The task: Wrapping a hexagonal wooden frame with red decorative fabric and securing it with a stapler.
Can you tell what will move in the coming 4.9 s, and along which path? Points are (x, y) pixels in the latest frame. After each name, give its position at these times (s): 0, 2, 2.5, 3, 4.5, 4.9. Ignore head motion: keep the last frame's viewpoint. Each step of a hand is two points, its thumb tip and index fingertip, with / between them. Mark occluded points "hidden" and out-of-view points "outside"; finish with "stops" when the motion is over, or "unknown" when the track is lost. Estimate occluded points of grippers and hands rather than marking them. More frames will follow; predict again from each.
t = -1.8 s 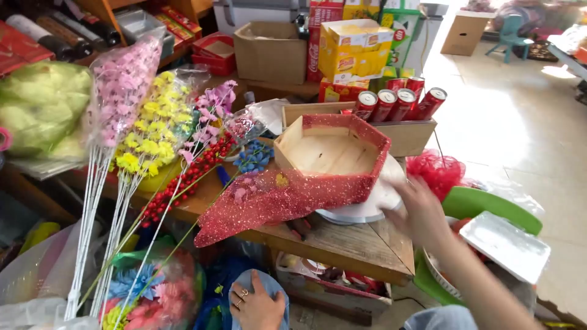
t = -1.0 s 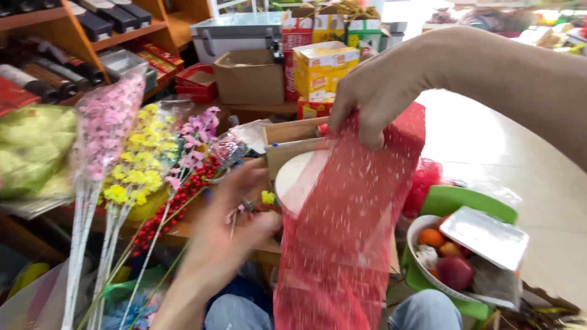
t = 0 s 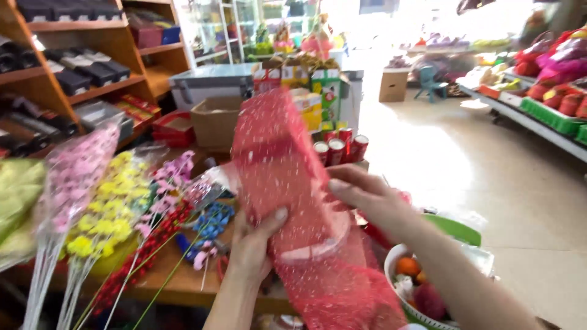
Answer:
hexagonal wooden frame: (283, 174) (305, 182) (307, 177) (301, 199) (268, 203) (283, 218)
red speckled mesh fabric: (307, 229) (257, 183) (260, 178) (270, 218) (260, 246) (257, 241)
right hand: (332, 187)/(321, 178) (336, 207)/(325, 200) (339, 205)/(330, 202) (330, 212)/(325, 207) (281, 251)/(282, 217) (270, 290)/(269, 259)

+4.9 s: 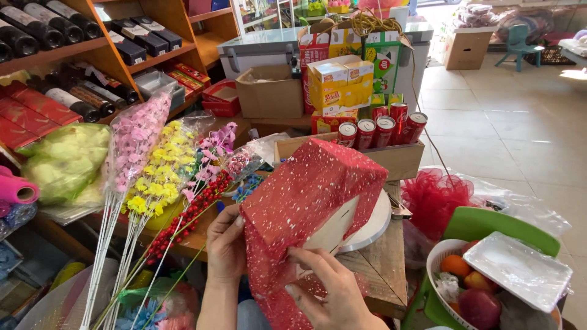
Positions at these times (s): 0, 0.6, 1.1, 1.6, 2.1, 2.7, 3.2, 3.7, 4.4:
hexagonal wooden frame: (312, 206) (307, 232) (316, 195) (325, 201) (334, 203) (333, 222) (326, 205) (324, 188) (338, 213)
red speckled mesh fabric: (289, 220) (299, 222) (306, 241) (326, 242) (333, 244) (350, 261) (345, 239) (335, 219) (398, 285)
left hand: (240, 221)/(244, 208) (227, 237)/(236, 225) (276, 191)/(275, 180) (301, 184)/(301, 178) (274, 190)/(279, 186) (281, 221)/(290, 221) (273, 187)/(276, 180) (272, 152)/(271, 151) (324, 149)/(320, 142)
right hand: (290, 285)/(291, 253) (278, 301)/(278, 280) (326, 226)/(333, 204) (336, 224)/(354, 187) (350, 246)/(358, 213) (348, 228)/(345, 207) (380, 236)/(377, 205) (379, 195)/(378, 172) (374, 158)/(364, 140)

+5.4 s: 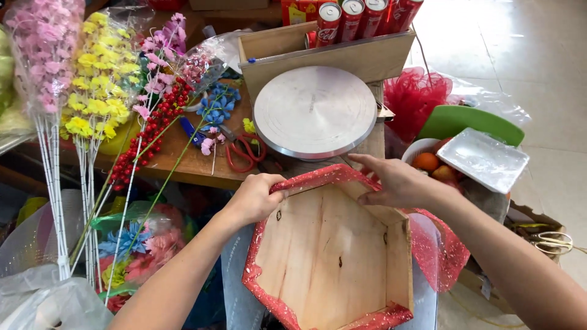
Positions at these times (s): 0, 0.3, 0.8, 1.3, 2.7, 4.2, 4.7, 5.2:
hexagonal wooden frame: (328, 252) (325, 249) (321, 250) (320, 251) (320, 254) (307, 261) (300, 140) (290, 77)
red speckled mesh fabric: (436, 248) (423, 228) (435, 241) (443, 258) (436, 263) (429, 226) (341, 50) outside
left hand: (287, 194)/(294, 190) (280, 196)/(286, 188) (275, 197)/(281, 190) (271, 198)/(279, 192) (304, 186)/(300, 190) (292, 176)/(296, 177) (213, 103)/(220, 114) (224, 117)/(224, 111)
right hand: (358, 199)/(351, 155) (368, 179)/(368, 175) (367, 186)/(358, 177) (347, 195)/(345, 189) (340, 192)/(343, 176) (311, 185)/(314, 174) (323, 104)/(342, 39) (338, 148)/(371, 121)

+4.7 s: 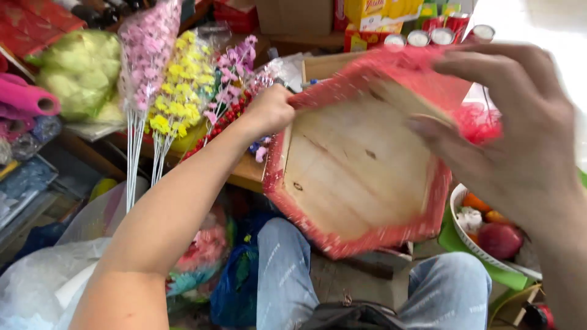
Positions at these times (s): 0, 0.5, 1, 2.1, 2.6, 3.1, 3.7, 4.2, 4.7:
hexagonal wooden frame: (360, 156) (352, 98) (352, 72) (375, 85) (382, 85) (381, 87) (379, 96) (368, 100) (391, 86)
red speckled mesh fabric: (413, 78) (304, 18) (242, 41) (259, 68) (272, 56) (275, 48) (278, 58) (284, 63) (323, 59)
metal staple gun: (441, 143) (441, 143) (441, 143) (441, 143) (441, 143) (441, 143) (441, 143) (441, 143) (485, 165)
left hand: (286, 114)/(291, 124) (287, 128)/(286, 122) (314, 138)/(304, 129) (315, 134)/(300, 107) (309, 110)/(298, 103) (306, 111)/(299, 99) (310, 115)/(300, 109) (310, 126)/(291, 116) (329, 128)/(313, 95)
right hand: (403, 123)/(432, 70) (399, 167)/(433, 147) (422, 102)/(439, 73) (438, 103)/(448, 78) (438, 105)/(447, 74) (378, 162)/(375, 147) (353, 172)/(355, 142) (415, 149)/(413, 138) (486, 168)/(482, 147)

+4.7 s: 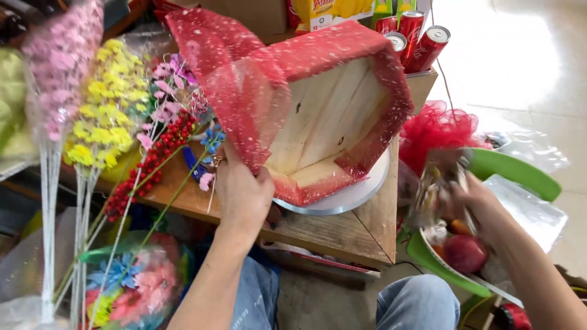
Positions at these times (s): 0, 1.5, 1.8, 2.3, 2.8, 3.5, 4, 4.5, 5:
hexagonal wooden frame: (326, 115) (307, 122) (311, 117) (312, 119) (307, 121) (316, 120) (306, 118) (308, 113) (309, 118)
red speckled mesh fabric: (238, 87) (229, 90) (236, 88) (240, 89) (234, 85) (228, 89) (179, 100) (155, 159) (153, 175)
metal staple gun: (440, 191) (358, 235) (373, 235) (373, 235) (373, 235) (373, 235) (373, 235) (373, 235) (362, 232)
left hand: (256, 170)/(232, 131) (237, 162)/(213, 125) (238, 161)/(214, 121) (230, 167)/(210, 120) (230, 167)/(212, 125) (236, 157)/(217, 127) (242, 192)/(214, 166) (287, 221)/(296, 190) (297, 216)/(310, 188)
right hand: (441, 197)/(436, 170) (353, 224)/(355, 212) (332, 191)/(334, 185) (328, 180)/(329, 170) (312, 190)/(309, 190) (286, 218)/(287, 191) (281, 223)/(286, 189) (296, 228)/(302, 181) (371, 275)/(372, 226)

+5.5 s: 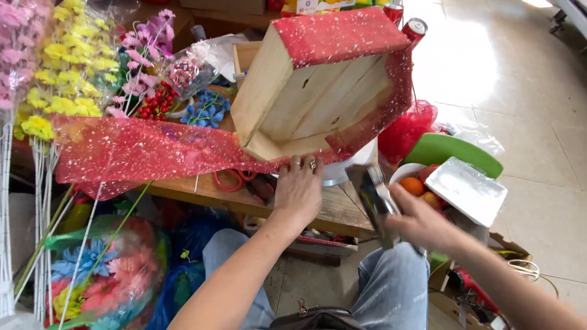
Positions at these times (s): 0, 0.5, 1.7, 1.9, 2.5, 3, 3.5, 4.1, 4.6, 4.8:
hexagonal wooden frame: (321, 92) (320, 93) (331, 93) (329, 96) (336, 90) (346, 90) (340, 94) stops
red speckled mesh fabric: (156, 151) (150, 158) (165, 157) (155, 154) (178, 119) (208, 160) (187, 158) (190, 121) (173, 122) (179, 123)
metal staple gun: (378, 204) (367, 178) (375, 187) (371, 189) (380, 210) (386, 212) stops
left hand: (310, 187)/(318, 163) (311, 186)/(316, 172) (278, 188)/(243, 164) (269, 169)/(238, 153) (274, 139)/(249, 131) (289, 150)/(274, 148) (235, 155)/(225, 135) (247, 135)/(237, 120) (268, 140)/(230, 127) (266, 142)/(242, 130)
right hand: (380, 230)/(372, 211) (355, 180)/(365, 176) (357, 181)/(366, 182) (355, 185)/(362, 184) (358, 227)/(369, 204) (307, 181)/(308, 172) (300, 179)/(301, 171) stops

